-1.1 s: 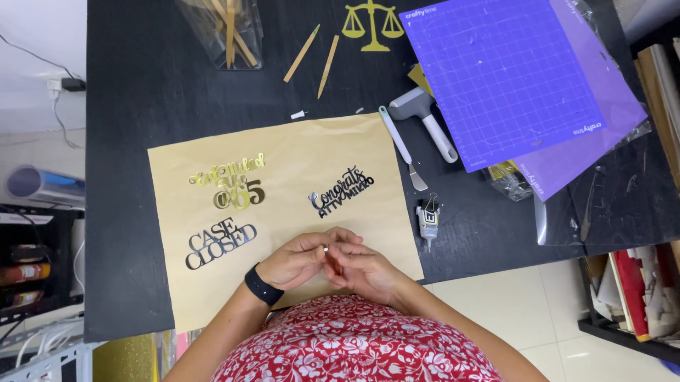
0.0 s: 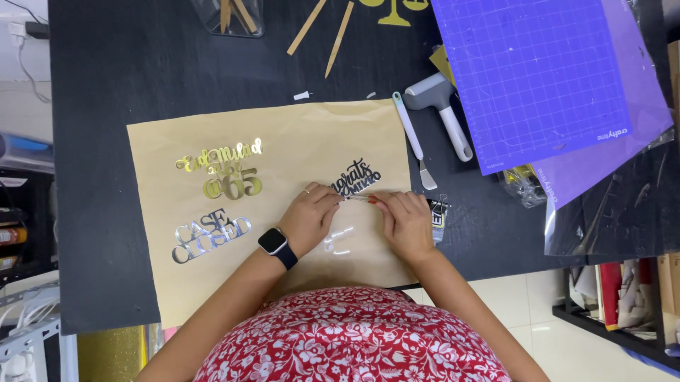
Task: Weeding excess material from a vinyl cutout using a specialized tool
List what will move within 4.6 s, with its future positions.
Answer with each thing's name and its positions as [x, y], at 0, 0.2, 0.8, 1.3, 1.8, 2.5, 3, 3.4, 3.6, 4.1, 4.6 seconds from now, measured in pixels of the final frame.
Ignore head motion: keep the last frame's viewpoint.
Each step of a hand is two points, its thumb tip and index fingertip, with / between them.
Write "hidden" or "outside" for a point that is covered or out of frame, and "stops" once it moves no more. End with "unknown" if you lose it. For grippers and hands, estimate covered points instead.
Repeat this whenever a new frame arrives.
red-handled weeding tool: [370, 198] [369, 199] [368, 200] [368, 201] [368, 200] [369, 200] [377, 201] [393, 191] [393, 192] [393, 191] [396, 148]
left hand: [338, 204]/[343, 201] [339, 204]/[342, 202] [339, 203]/[343, 202] [339, 203]/[345, 201] [339, 204]/[344, 202] [338, 205]/[344, 203] [337, 208]/[343, 202] [338, 205]/[345, 202] [337, 206]/[345, 203] [335, 206]/[346, 202] [322, 211]/[318, 182]
right hand: [377, 202]/[374, 195] [375, 203]/[372, 196] [373, 205]/[371, 198] [375, 205]/[371, 200] [375, 205]/[371, 199] [374, 205]/[370, 201] [381, 203]/[374, 197] [382, 194]/[387, 183] [384, 196]/[387, 184] [386, 193]/[389, 181] [408, 173]/[398, 152]

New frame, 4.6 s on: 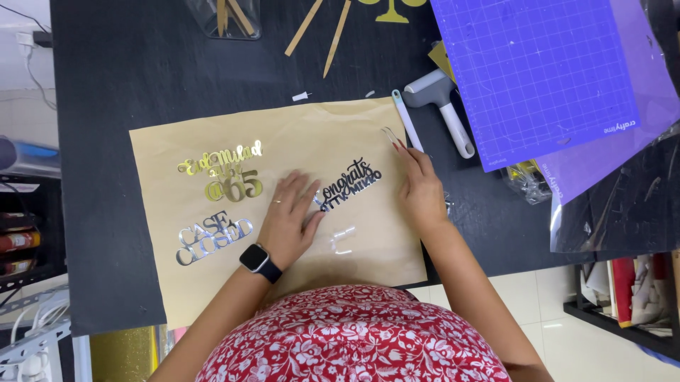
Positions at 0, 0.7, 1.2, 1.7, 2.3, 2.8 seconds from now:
left hand: [323, 211]/[319, 181] [312, 209]/[307, 178] [332, 233]/[324, 187] [326, 224]/[313, 180] [327, 219]/[316, 179] [324, 204]/[313, 168]
right hand: [410, 170]/[400, 149] [313, 166]/[324, 127] [329, 164]/[338, 121] [316, 171]/[326, 130] [416, 166]/[426, 139] [382, 189]/[387, 165]

